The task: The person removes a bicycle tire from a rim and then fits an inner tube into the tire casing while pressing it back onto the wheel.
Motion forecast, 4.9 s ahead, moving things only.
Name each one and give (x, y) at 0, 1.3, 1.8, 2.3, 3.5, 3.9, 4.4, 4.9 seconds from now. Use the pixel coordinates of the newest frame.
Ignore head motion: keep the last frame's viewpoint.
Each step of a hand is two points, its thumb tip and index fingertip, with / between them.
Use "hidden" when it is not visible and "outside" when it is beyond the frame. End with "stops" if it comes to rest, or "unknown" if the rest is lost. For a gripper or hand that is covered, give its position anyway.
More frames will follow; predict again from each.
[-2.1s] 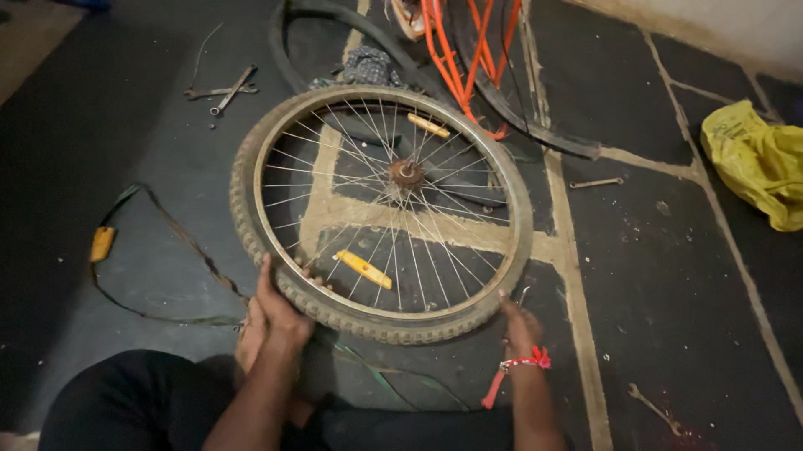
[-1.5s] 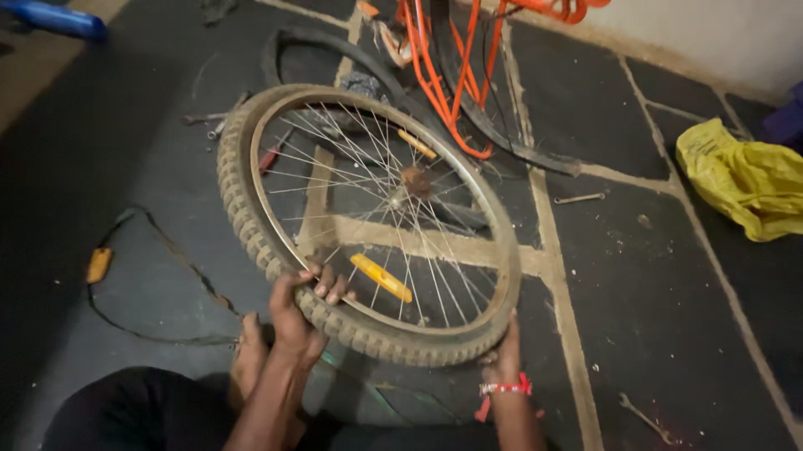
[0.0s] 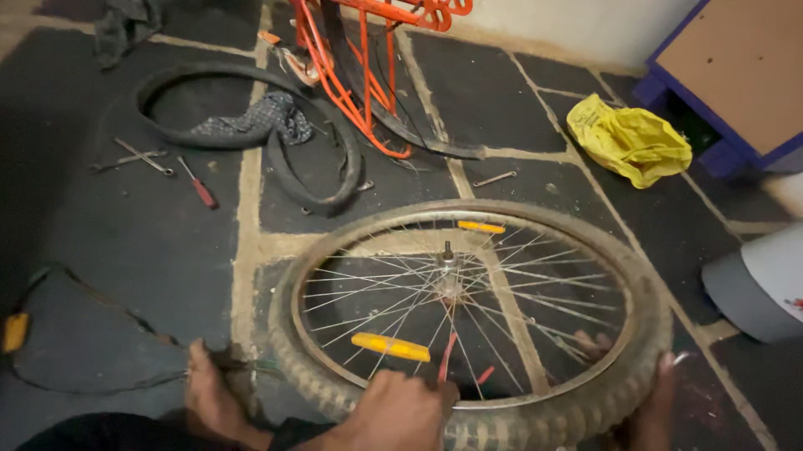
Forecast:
bicycle wheel with tire and yellow reflectors: (467, 313) (357, 253) (358, 256) (354, 250) (351, 255) (350, 254) (346, 254) (358, 258)
metal wrench used as a tire lever: (678, 360) (497, 298) (508, 304) (505, 323) (444, 354) (446, 345) (450, 369) (466, 388)
left hand: (436, 429)/(429, 409) (348, 393)/(354, 353) (341, 392)/(327, 344) (356, 397)/(338, 357) (356, 372)/(362, 384) (381, 359)/(391, 363) (398, 377)/(400, 375) (390, 374)/(405, 373)
right hand: (690, 372)/(654, 351) (487, 299)/(483, 327) (507, 308)/(497, 326) (501, 323)/(508, 317) (459, 362)/(461, 368) (466, 354)/(459, 359) (463, 385)/(466, 378) (471, 400)/(470, 379)

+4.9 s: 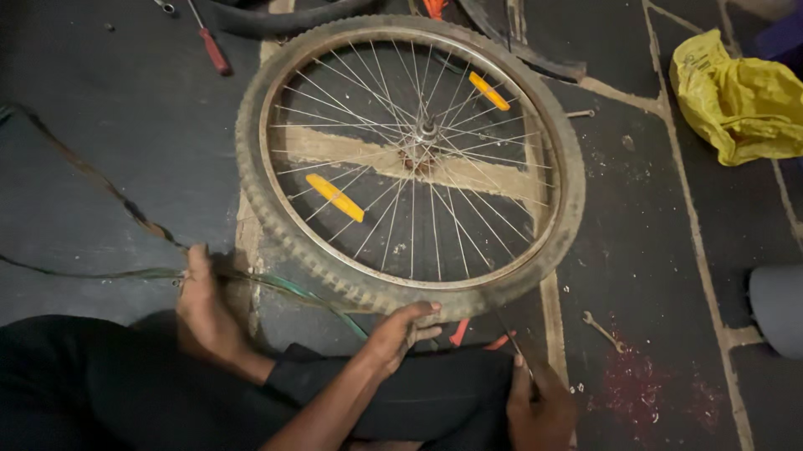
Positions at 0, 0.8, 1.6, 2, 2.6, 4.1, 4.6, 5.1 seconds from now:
bicycle wheel with tire and yellow reflectors: (412, 165) (415, 165) (422, 168) (442, 167) (425, 167) (437, 168) (432, 164) (432, 163)
metal wrench used as a tire lever: (516, 346) (501, 230) (502, 290) (459, 313) (447, 321) (435, 241) (489, 292) (449, 321)
left hand: (426, 306)/(440, 307) (430, 305)/(446, 306) (425, 295)/(415, 297) (358, 265)/(353, 268) (411, 298)/(420, 282) (427, 314)/(423, 302) (348, 255)/(354, 250) (388, 284)/(389, 277)
right hand: (519, 360)/(522, 337) (495, 213)/(490, 214) (514, 280)/(517, 278) (492, 331)/(485, 318) (467, 348)/(466, 328) (437, 207)/(435, 220) (516, 283)/(498, 287) (466, 341)/(458, 323)

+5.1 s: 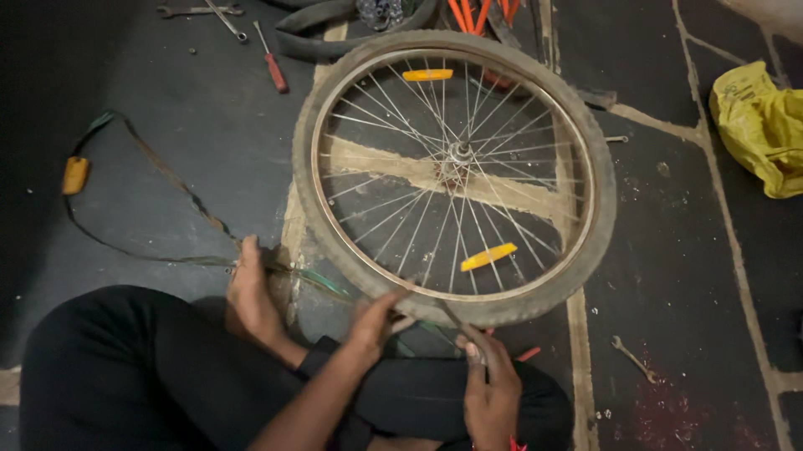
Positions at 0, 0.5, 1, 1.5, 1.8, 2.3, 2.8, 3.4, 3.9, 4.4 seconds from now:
bicycle wheel with tire and yellow reflectors: (454, 177) (440, 177) (442, 174) (433, 166) (448, 173) (453, 176) (452, 178) (438, 179) stops
metal wrench used as a tire lever: (458, 324) (462, 317) (461, 258) (445, 222) (482, 289) (459, 292) (446, 317) (432, 332) (450, 253) (513, 256)
left hand: (403, 287)/(405, 282) (416, 293)/(415, 272) (417, 291)/(419, 273) (422, 290)/(420, 278) (375, 268)/(385, 267) (421, 302)/(421, 295) (416, 294)/(423, 294) (419, 298)/(428, 297) (425, 302)/(433, 294) (387, 271)/(397, 271)
right hand: (473, 345)/(467, 327) (478, 332)/(481, 319) (475, 225)/(471, 227) (450, 170)/(447, 181) (505, 264)/(490, 264) (492, 283)/(478, 279) (466, 346)/(462, 327) (430, 351)/(430, 329) (460, 224)/(453, 226) (537, 241)/(532, 233)

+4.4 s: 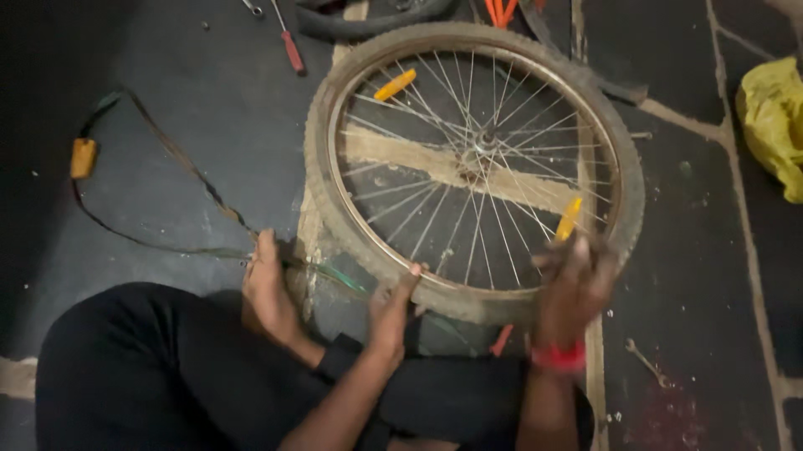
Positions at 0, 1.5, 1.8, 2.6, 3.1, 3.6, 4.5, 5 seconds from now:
metal wrench used as a tire lever: (552, 261) (465, 312) (469, 250) (459, 299) (454, 303) (469, 314) (463, 248) (466, 247)
left hand: (415, 269)/(422, 268) (440, 295)/(451, 293) (443, 296)/(453, 287) (413, 282)/(412, 280) (427, 291)/(427, 291) (434, 299)/(433, 290) (435, 286)/(435, 280) (426, 282)/(430, 274)
right hand: (580, 247)/(574, 237) (479, 323)/(481, 309) (480, 221)/(488, 206) (479, 312)/(485, 302) (473, 332)/(471, 313) (487, 350)/(488, 332) (459, 222)/(460, 216) (472, 216)/(461, 211)

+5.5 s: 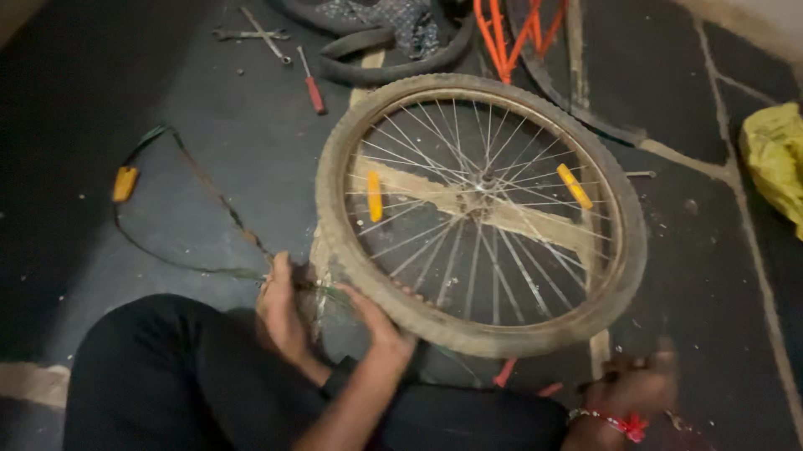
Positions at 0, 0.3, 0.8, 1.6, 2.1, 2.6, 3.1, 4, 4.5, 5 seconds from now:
bicycle wheel with tire and yellow reflectors: (481, 214) (474, 218) (481, 215) (446, 237) (454, 236) (461, 235) (485, 237) (477, 227) (473, 212) (478, 213)
black rubber inner tube: (380, 38) (380, 38) (380, 38) (380, 38) outside outside (358, 17) (246, 14) (383, 5) (318, 32)
left hand: (341, 287)/(393, 284) (332, 280)/(371, 282) (341, 297)/(380, 294) (337, 98)/(312, 70) (299, 58)/(286, 41) (339, 75)/(340, 70) (318, 246)/(321, 231) (287, 102)/(278, 97) (300, 122)/(284, 124) (300, 141)/(282, 144)
right hand: (669, 349)/(660, 329) (619, 317)/(594, 302) (628, 314)/(600, 299) (617, 304)/(590, 297) unknown

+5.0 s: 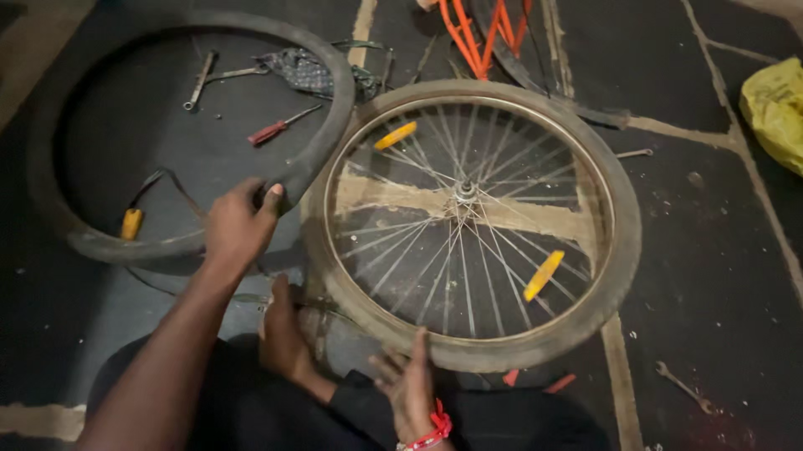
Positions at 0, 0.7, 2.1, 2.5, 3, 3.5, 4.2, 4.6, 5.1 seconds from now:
bicycle wheel with tire and yellow reflectors: (470, 223) (472, 223) (459, 227) (449, 224) (449, 231) (439, 227) (438, 221) (449, 227) (452, 218)
black rubber inner tube: (191, 138) (186, 142) (198, 143) (200, 140) (201, 143) (188, 145) (237, 174) (263, 202) (262, 211)
left hand: (279, 189)/(265, 194) (267, 189)/(256, 190) (263, 177)/(253, 180) (265, 177)/(254, 175) (256, 173)/(245, 176) (244, 173)/(235, 170) (364, 270)/(354, 260) (396, 372)/(386, 299) (397, 360)/(385, 290)
right hand: (426, 332)/(404, 333) (528, 318)/(509, 322) (580, 339)/(581, 323) (586, 284)/(612, 303) (534, 352)/(523, 374) (572, 304)/(605, 298) (497, 338)/(529, 323) (488, 348)/(504, 325) (492, 333)/(520, 323)

